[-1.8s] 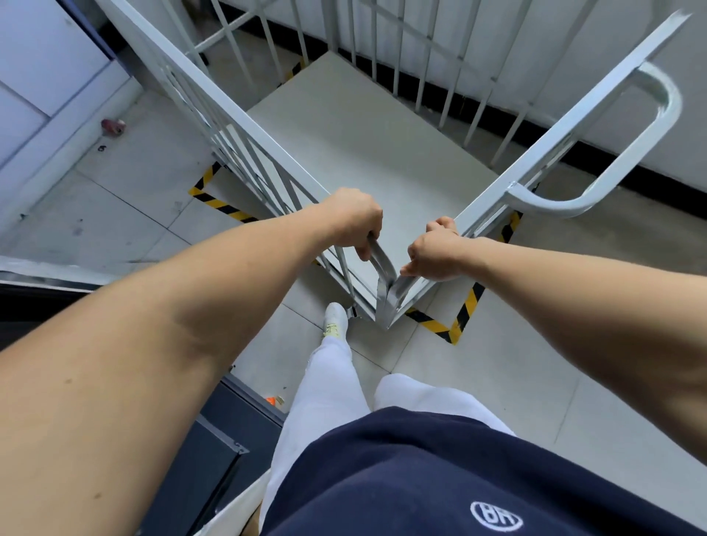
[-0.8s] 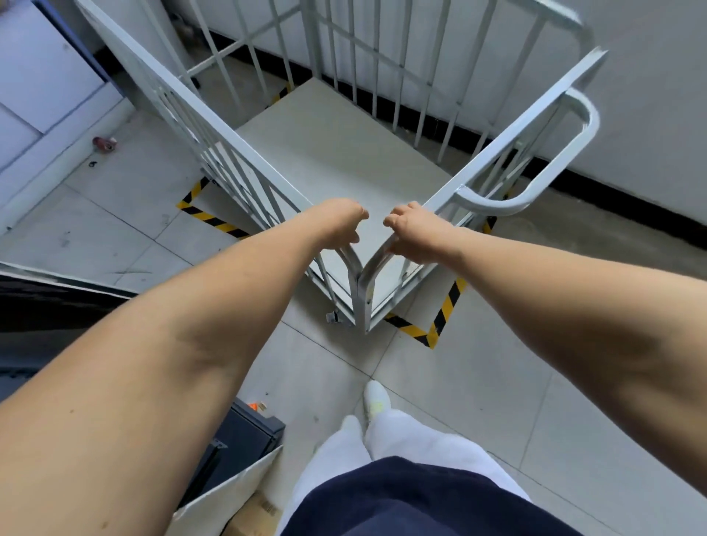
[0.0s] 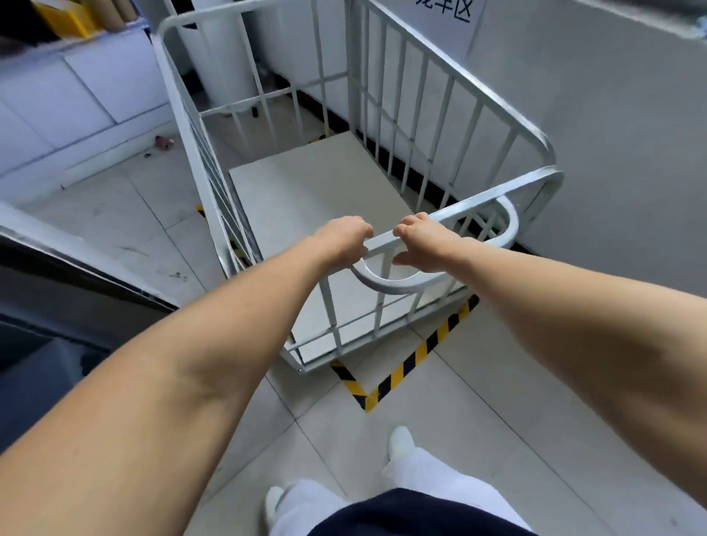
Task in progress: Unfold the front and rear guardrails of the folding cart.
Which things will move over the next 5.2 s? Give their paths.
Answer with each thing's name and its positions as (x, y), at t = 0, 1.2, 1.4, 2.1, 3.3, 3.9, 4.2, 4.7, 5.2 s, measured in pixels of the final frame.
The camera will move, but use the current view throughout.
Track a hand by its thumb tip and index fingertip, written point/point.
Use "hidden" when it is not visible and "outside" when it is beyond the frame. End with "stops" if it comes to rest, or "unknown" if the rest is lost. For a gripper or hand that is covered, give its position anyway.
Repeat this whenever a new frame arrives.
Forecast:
white metal cage cart: (337, 204) (409, 211) (409, 211) (407, 211) (410, 204) (385, 189) (367, 186) (370, 185) (400, 187)
left hand: (366, 246)/(369, 230) (430, 277)/(421, 276) (431, 271)/(421, 270) (432, 272)/(423, 271) (436, 266)/(416, 258) (334, 266)/(309, 266) (327, 266)/(306, 275) (328, 264)/(301, 280) (372, 262)/(344, 275)
right hand: (389, 258)/(397, 232) (466, 260)/(462, 258) (469, 256)/(462, 256) (469, 255)/(465, 256) (457, 267)/(455, 251) (384, 270)/(379, 248) (366, 265)/(364, 244) (360, 271)/(366, 251) (405, 265)/(404, 244)

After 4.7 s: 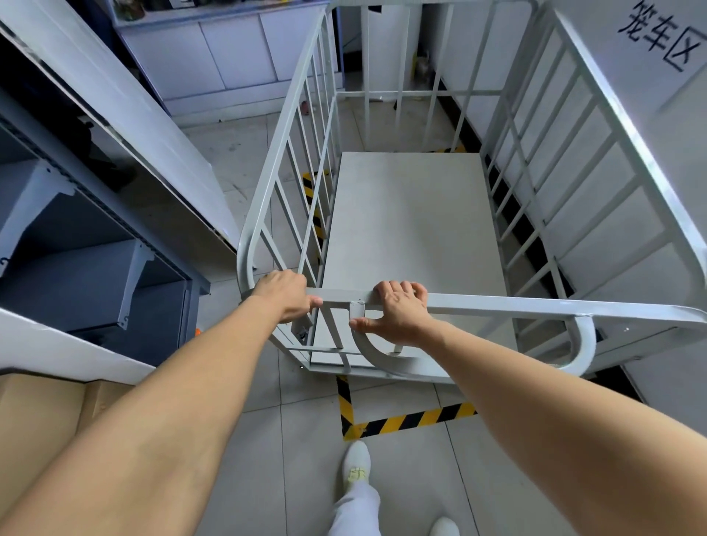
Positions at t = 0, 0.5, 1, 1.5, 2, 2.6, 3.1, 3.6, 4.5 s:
white metal cage cart: (411, 230) (444, 246) (474, 253) (499, 249) (495, 248) (475, 244) (396, 194) (385, 159) (352, 109)
left hand: (323, 293)/(293, 294) (367, 314)/(334, 312) (406, 328)/(366, 314) (421, 321)/(393, 325) (489, 320)/(444, 318) (405, 268)/(395, 269) (285, 170)/(293, 174) (301, 108)/(304, 109) (324, 88)/(330, 81)
right hand: (349, 318)/(376, 297) (399, 337)/(421, 311) (612, 308)/(668, 294) (645, 291)/(658, 323) outside (473, 244)/(481, 242) (316, 187)/(332, 188) (320, 143)/(335, 148) (328, 97)/(332, 123)

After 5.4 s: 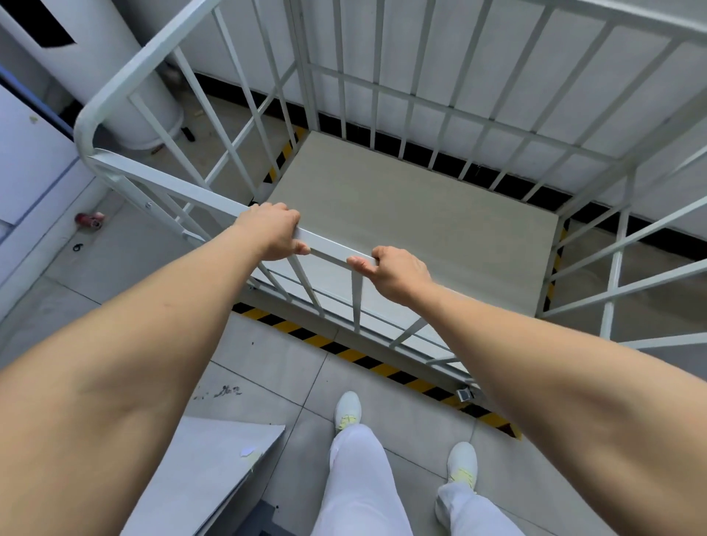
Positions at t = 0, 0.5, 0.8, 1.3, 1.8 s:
white metal cage cart: (403, 221) (444, 247) (466, 254) (468, 262) (486, 275)
left hand: (312, 245)/(290, 225) (440, 307)/(426, 294) (447, 302)/(431, 295) (450, 303)/(437, 293) (439, 283)/(434, 268)
right hand: (349, 254)/(379, 274) (524, 338)/(535, 344) (534, 348)/(551, 347) (537, 350)/(553, 349) (549, 360)/(570, 351)

